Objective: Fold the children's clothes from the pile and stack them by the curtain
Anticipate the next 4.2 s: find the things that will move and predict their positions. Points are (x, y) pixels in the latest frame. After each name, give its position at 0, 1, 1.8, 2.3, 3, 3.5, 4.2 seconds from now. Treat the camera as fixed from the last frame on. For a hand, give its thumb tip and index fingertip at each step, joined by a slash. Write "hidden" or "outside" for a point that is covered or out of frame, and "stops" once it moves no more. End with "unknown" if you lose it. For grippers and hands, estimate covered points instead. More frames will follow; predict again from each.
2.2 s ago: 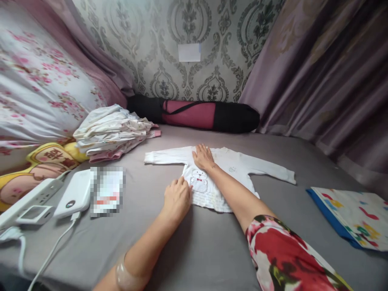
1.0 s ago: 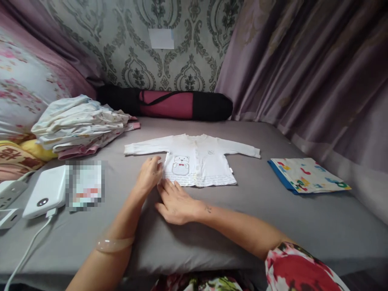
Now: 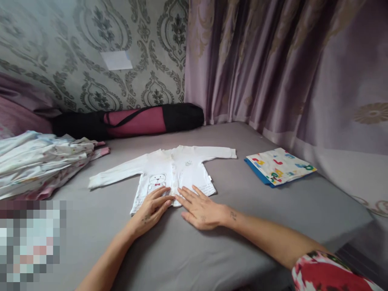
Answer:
white long-sleeved baby shirt: (173, 174) (173, 177) (176, 179) (178, 177) (181, 174) (177, 176) (177, 177)
left hand: (170, 202)/(176, 198) (172, 200)/(175, 195) (201, 157)/(197, 150) (204, 160)/(197, 148) (202, 159)/(194, 145) (168, 150)/(170, 154) (171, 152)/(168, 148)
right hand: (182, 216)/(175, 197) (234, 152)/(232, 150) (234, 139)/(233, 140) (231, 128)/(229, 129) (211, 123)/(210, 126) (196, 130)/(196, 133) (205, 134)/(199, 137)

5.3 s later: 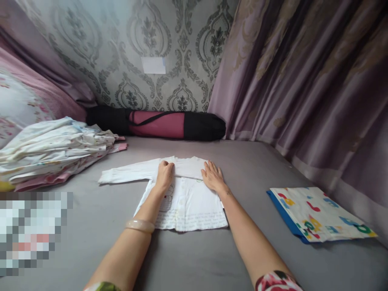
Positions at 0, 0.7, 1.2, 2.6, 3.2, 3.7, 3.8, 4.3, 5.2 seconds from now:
left hand: (171, 170)/(175, 168) (177, 200)/(177, 188) (176, 203)/(176, 190) (168, 197)/(166, 185) (169, 198)/(165, 187) (169, 198)/(166, 187) (169, 198)/(166, 188) (169, 197)/(167, 187) (160, 186)/(159, 176)
right hand: (203, 171)/(206, 163) (198, 169)/(204, 161) (187, 167)/(193, 160) (163, 170)/(169, 161) (174, 167)/(180, 160) (180, 166)/(185, 159) (181, 165)/(187, 159) (191, 163)/(197, 158) (148, 159)/(147, 158)

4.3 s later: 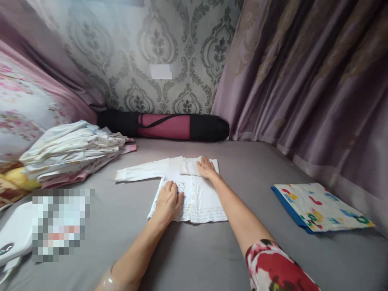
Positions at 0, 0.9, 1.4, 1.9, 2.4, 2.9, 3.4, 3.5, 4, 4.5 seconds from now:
left hand: (181, 193)/(178, 184) (171, 183)/(169, 174) unknown
right hand: (199, 162)/(203, 158) (160, 159)/(158, 158) (113, 172)/(116, 168) (122, 161)/(123, 164) (170, 148)/(173, 147) (199, 157)/(199, 157) (207, 166)/(203, 163) (204, 165)/(200, 161) (189, 169)/(191, 161) (177, 169)/(178, 160)

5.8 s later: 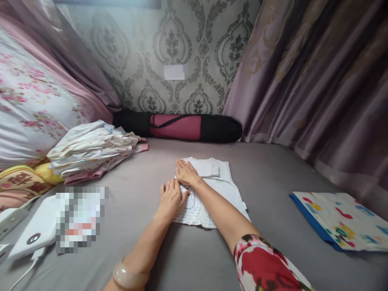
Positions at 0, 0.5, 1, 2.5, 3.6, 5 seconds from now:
white long-sleeved baby shirt: (204, 192) (204, 192) (204, 192) (204, 192) (206, 195) (209, 198)
left hand: (186, 191)/(179, 180) (186, 191)/(184, 181) (186, 192)/(184, 182) (184, 208)/(184, 191) (167, 220)/(173, 210) (170, 214)/(182, 212)
right hand: (176, 169)/(176, 162) (182, 168)/(183, 161) (195, 166)/(198, 159) (232, 209)/(229, 192) (253, 227)/(243, 217) (262, 222)/(240, 214)

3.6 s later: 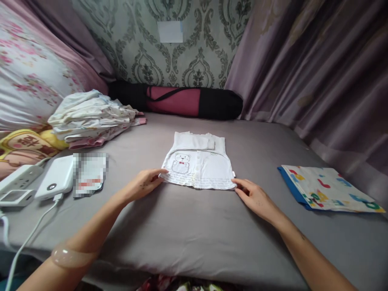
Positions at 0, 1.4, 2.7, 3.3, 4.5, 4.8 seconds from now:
left hand: (163, 179)/(168, 174) (164, 173)/(175, 174) (173, 145)/(175, 144) (178, 144)/(179, 141) (193, 152)/(196, 149) (193, 152)/(199, 147)
right hand: (238, 189)/(231, 182) (246, 184)/(228, 177) (227, 149)/(226, 149) (225, 146)/(226, 143) (208, 151)/(206, 145) (209, 152)/(206, 143)

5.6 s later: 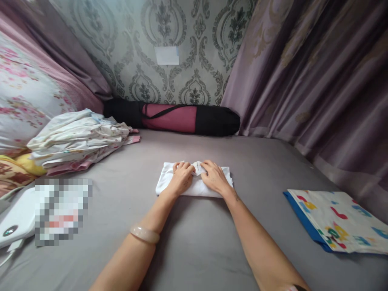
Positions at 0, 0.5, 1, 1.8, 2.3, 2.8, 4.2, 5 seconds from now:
left hand: (187, 175)/(195, 174) (190, 167)/(189, 167) (194, 174)/(191, 166) (193, 181)/(194, 171) (188, 178)/(186, 168) (178, 177)/(175, 168) (185, 181)/(184, 168) (172, 176)/(173, 167)
right hand: (205, 173)/(199, 166) (205, 168)/(203, 169) (200, 174)/(202, 165) (197, 182)/(195, 170) (203, 180)/(203, 169) (214, 179)/(217, 169) (206, 181)/(209, 166) (188, 177)/(192, 166)

